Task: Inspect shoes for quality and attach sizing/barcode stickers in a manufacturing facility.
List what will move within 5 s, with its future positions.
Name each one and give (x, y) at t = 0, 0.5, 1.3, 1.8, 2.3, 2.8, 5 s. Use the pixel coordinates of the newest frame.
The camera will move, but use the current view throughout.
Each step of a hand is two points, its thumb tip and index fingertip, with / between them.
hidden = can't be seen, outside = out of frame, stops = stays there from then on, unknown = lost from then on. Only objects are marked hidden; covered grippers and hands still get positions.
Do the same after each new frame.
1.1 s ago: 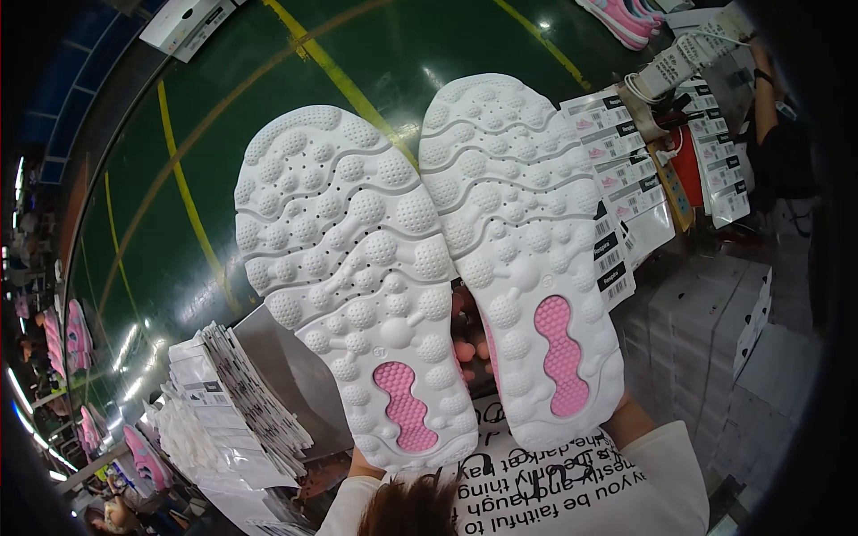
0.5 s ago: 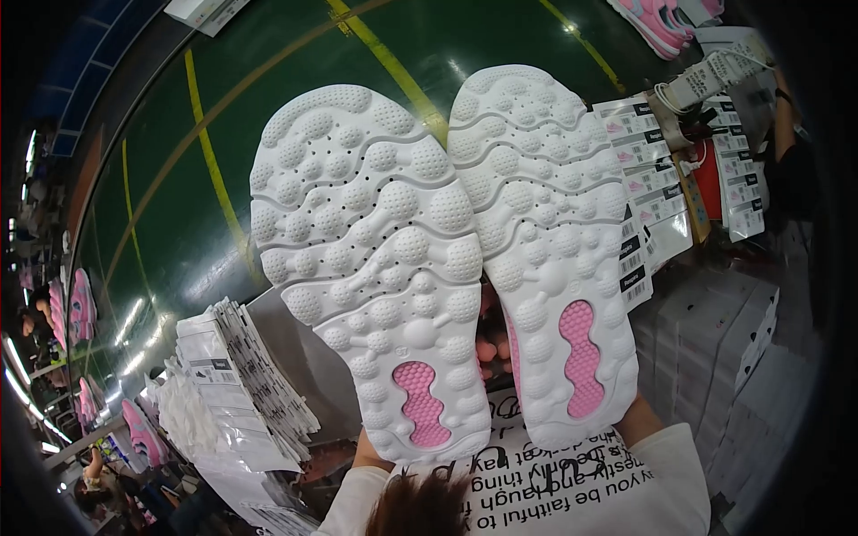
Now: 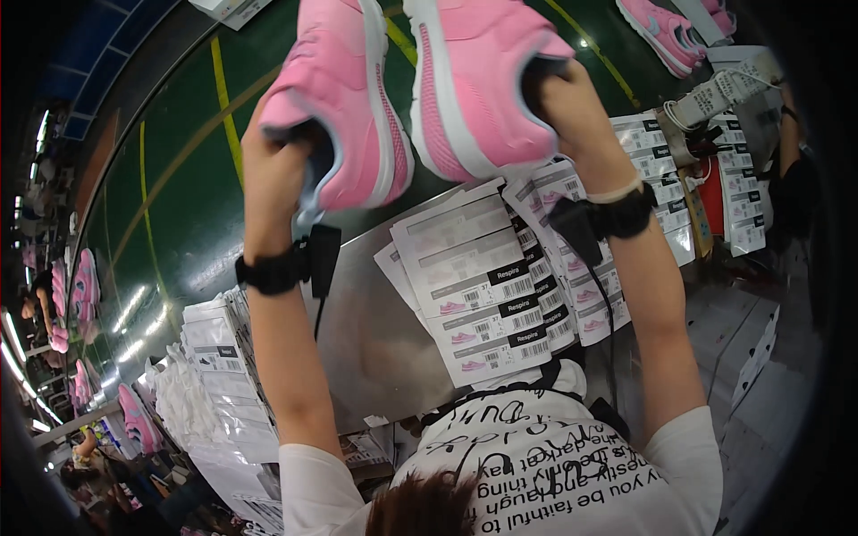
pink sneaker with white sole: (338, 100) (385, 113) stops
barcode size sticker: (492, 323) (492, 323) (499, 320) (524, 276) (481, 58) (491, 36) (491, 36)
left hand: (318, 137)/(319, 93) (445, 300)/(444, 258) (463, 289)/(448, 294) (464, 298)/(454, 291) (470, 292)/(459, 288) (470, 291)/(459, 286) (425, 253)/(432, 261)
right hand: (528, 84)/(504, 66) (537, 308)/(550, 299) (538, 323)/(533, 308) (606, 261)/(611, 240) (492, 52)/(526, 47) (487, 117)/(490, 91) unknown

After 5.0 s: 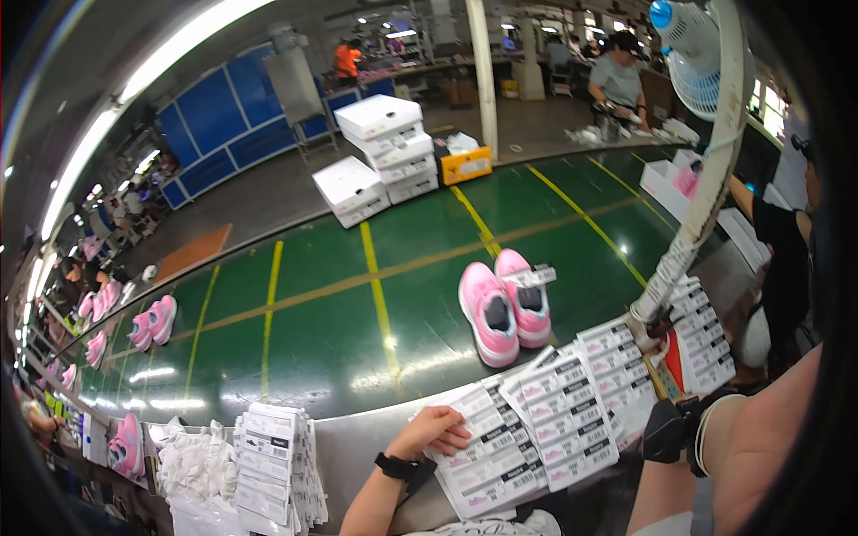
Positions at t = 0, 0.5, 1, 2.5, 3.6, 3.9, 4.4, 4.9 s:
left hand: (459, 415)/(462, 423) (464, 406)/(467, 415) (460, 411)/(463, 419) (453, 416)/(457, 422) (455, 417)/(458, 423) (453, 415)/(456, 422) (443, 414)/(445, 420) (431, 408)/(435, 413)

